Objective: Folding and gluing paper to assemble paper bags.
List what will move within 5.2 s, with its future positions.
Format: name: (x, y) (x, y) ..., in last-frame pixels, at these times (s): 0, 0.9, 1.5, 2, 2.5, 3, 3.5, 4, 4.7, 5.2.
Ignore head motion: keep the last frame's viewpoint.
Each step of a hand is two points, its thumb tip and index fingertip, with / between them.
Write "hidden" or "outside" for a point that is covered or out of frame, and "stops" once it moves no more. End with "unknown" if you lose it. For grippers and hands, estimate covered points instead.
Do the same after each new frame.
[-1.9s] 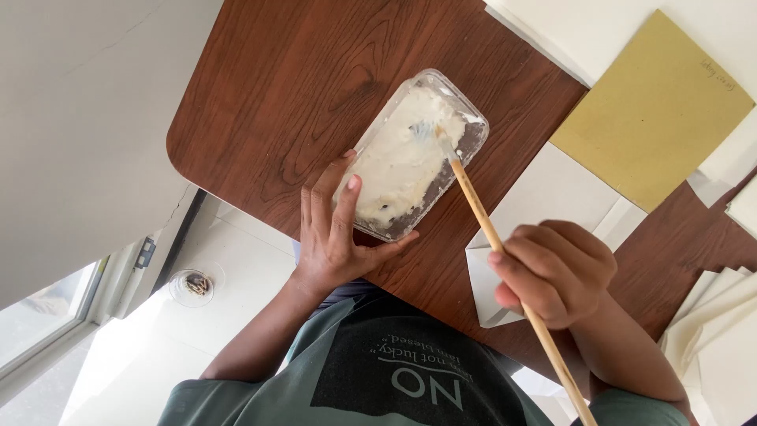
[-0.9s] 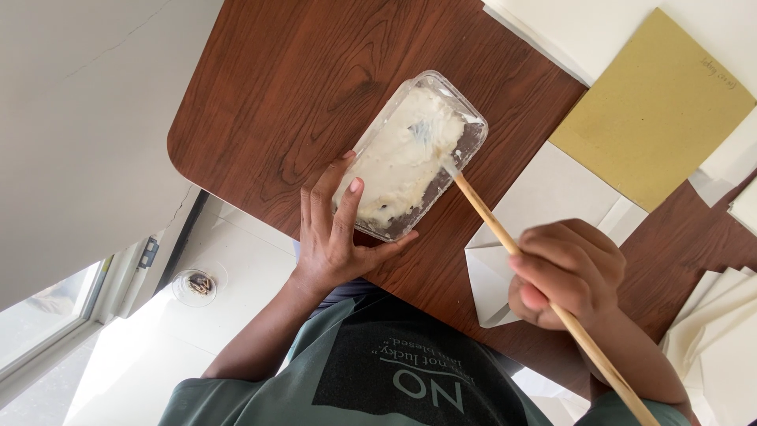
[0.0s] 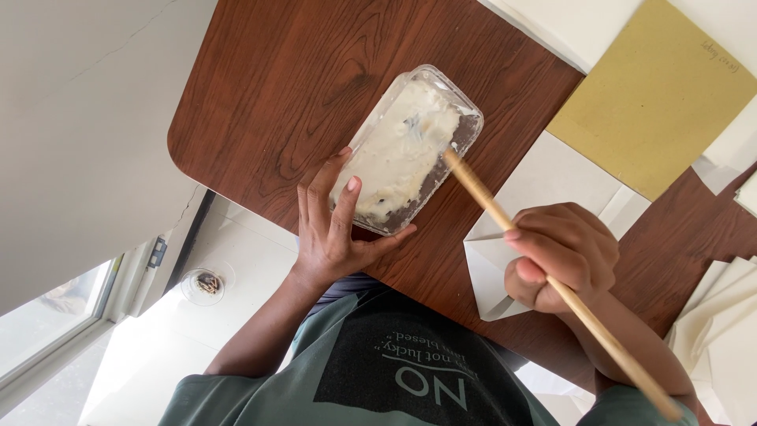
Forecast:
wooden-handled glue brush: (539, 260) (537, 285) outside outside outside (749, 283) (754, 318) (685, 390) (624, 394) (662, 373)
white paper bag: (549, 209) (549, 209) (549, 209) (549, 209) (541, 232) (536, 228) (543, 234) (549, 240) stops
left hand: (418, 221)/(356, 182) (419, 222)/(353, 177) (429, 218)/(336, 133) (524, 275)/(552, 249) (542, 272)/(578, 253) (546, 268)/(580, 230) (542, 276)/(581, 264) (544, 286)/(595, 244) (526, 287)/(591, 237) (526, 289)/(590, 236)
right hand: (531, 270)/(519, 237) (529, 288)/(520, 263) outside outside outside outside outside (703, 411)/(680, 393) (609, 393)/(605, 368) (656, 375)/(629, 347)

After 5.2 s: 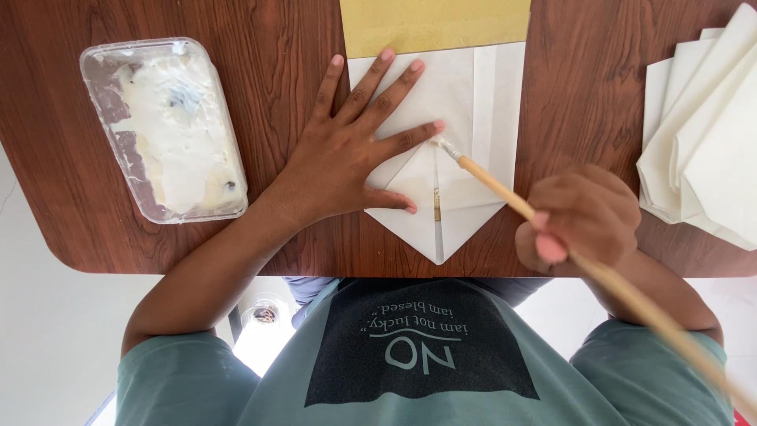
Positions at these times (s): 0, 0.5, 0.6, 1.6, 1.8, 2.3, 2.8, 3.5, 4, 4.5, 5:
wooden-handled glue brush: (565, 240) (573, 242) (572, 240) (566, 271) (602, 235) (612, 144) (612, 141) (630, 153) (616, 149) (602, 224) (609, 215)
left hand: (419, 212)/(446, 123) (421, 220)/(444, 121) (417, 219)/(444, 121) (421, 218)/(445, 130) (418, 217)/(443, 130) (415, 217)/(440, 130) (418, 219)/(438, 121) (422, 218)/(441, 123) (424, 220)/(440, 121) (419, 217)/(435, 135) (422, 217)/(436, 136)
right hand: (543, 250)/(537, 224) (560, 248)/(555, 228) (566, 248)/(563, 231) (549, 281)/(541, 244) (582, 231)/(564, 225) (602, 148)/(573, 133) (596, 133)/(576, 132) (629, 144)/(610, 133) (606, 137)/(594, 136) (613, 244)/(582, 215) (599, 223)/(562, 196)

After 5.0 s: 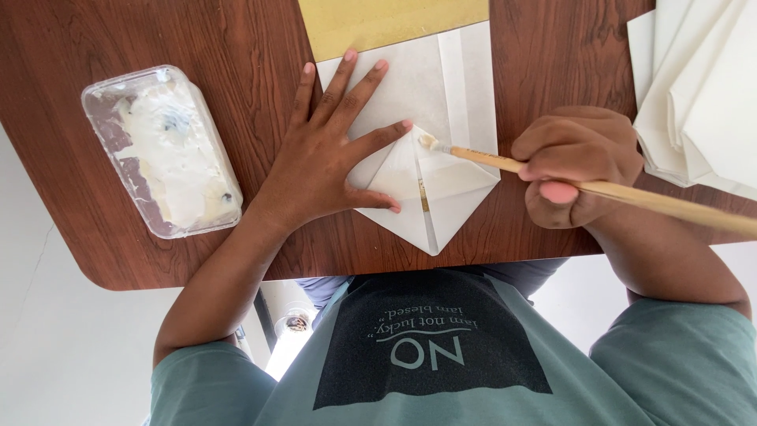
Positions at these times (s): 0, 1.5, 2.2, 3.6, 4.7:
wooden-handled glue brush: (580, 185) (572, 134) (571, 156) (585, 228) (428, 163)
left hand: (406, 209)/(409, 128) (403, 210)/(401, 93) (404, 211)/(399, 91) (402, 211)/(398, 92) (304, 198)/(308, 207)
right hand: (565, 193)/(535, 171) (514, 131)/(527, 121) (499, 151)/(522, 137) (547, 244)/(535, 207) (405, 195)/(378, 180)

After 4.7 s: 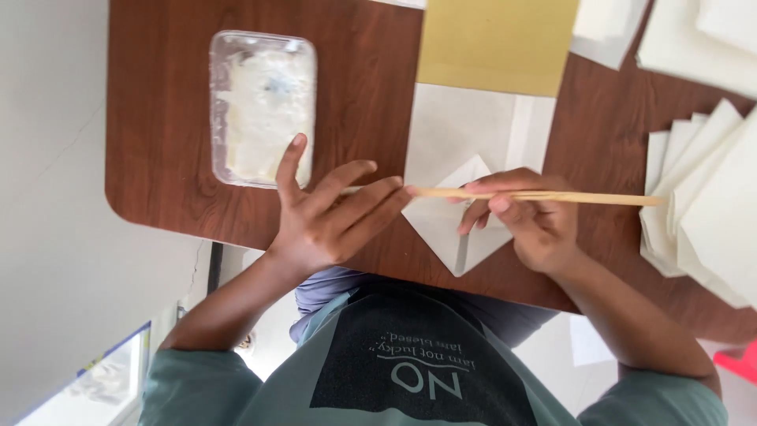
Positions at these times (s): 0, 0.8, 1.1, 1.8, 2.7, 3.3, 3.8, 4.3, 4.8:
wooden-handled glue brush: (491, 194) (279, 135) (263, 131) (260, 117) stops
left hand: (401, 183)/(410, 189) (205, 148)/(206, 148) (213, 158)/(210, 153) (436, 190)/(438, 179) (436, 183)/(430, 183) (440, 184)/(443, 189) (433, 183)/(446, 192) stops
right hand: (495, 202)/(468, 187) (352, 64)/(352, 63) (369, 71)/(365, 40) (500, 198)/(504, 182) (507, 192)/(516, 190) (505, 195)/(510, 192) (482, 206)/(483, 192) (471, 212)/(476, 211) (474, 219)/(472, 221)

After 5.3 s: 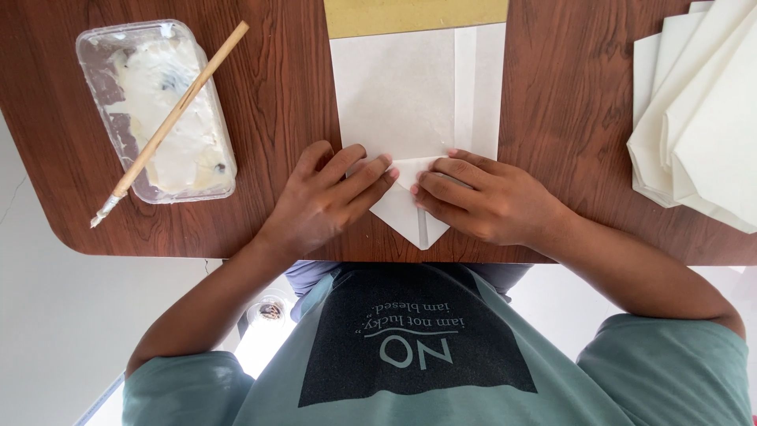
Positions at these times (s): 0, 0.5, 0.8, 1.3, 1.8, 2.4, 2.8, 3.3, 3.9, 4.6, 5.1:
white paper bag: (419, 130) (420, 130) (420, 129) (420, 138) (419, 136) (427, 134) (417, 145) (419, 152) (420, 151) (429, 159) (426, 160)
left hand: (372, 173)/(391, 172) (372, 206)/(409, 181) (371, 211)/(410, 182) (367, 215)/(421, 197) (358, 211)/(406, 185) (377, 232)/(403, 209) (380, 242)/(406, 217) (375, 245)/(402, 226) (385, 226)/(387, 234) (392, 250)/(401, 245) (385, 241)/(384, 249)
right hand: (423, 197)/(421, 192) (437, 187)/(442, 177) (433, 219)/(432, 188) (433, 246)/(428, 198) (432, 249)/(427, 198) (462, 234)/(454, 224) (425, 259)/(436, 253) (410, 258)/(419, 261) (437, 235)/(441, 234) (447, 235)/(438, 240) (442, 245)/(446, 249)

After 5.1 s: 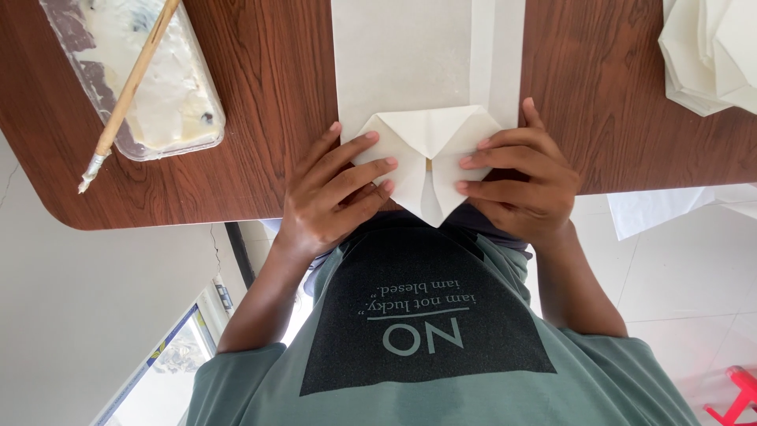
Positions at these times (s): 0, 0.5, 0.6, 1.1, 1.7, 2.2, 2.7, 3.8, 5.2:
white paper bag: (428, 83) (426, 87) (423, 88) (422, 93) (421, 96) (421, 101) (420, 108) (413, 91) (413, 92)
left hand: (391, 180)/(390, 191) (405, 201)/(404, 185) (406, 207)/(410, 185) (425, 210)/(413, 201) (419, 203)/(412, 207) (421, 207)/(415, 203) (413, 204)/(413, 209) (407, 169)/(390, 173) (387, 170)/(406, 160)
right hand: (454, 181)/(459, 186) (445, 193)/(442, 189) (447, 192)/(445, 189) (443, 196)/(451, 196) (439, 210)/(458, 198) (442, 199)/(451, 213) (438, 217)/(447, 218) (431, 168)/(445, 167) (427, 159)/(443, 150)

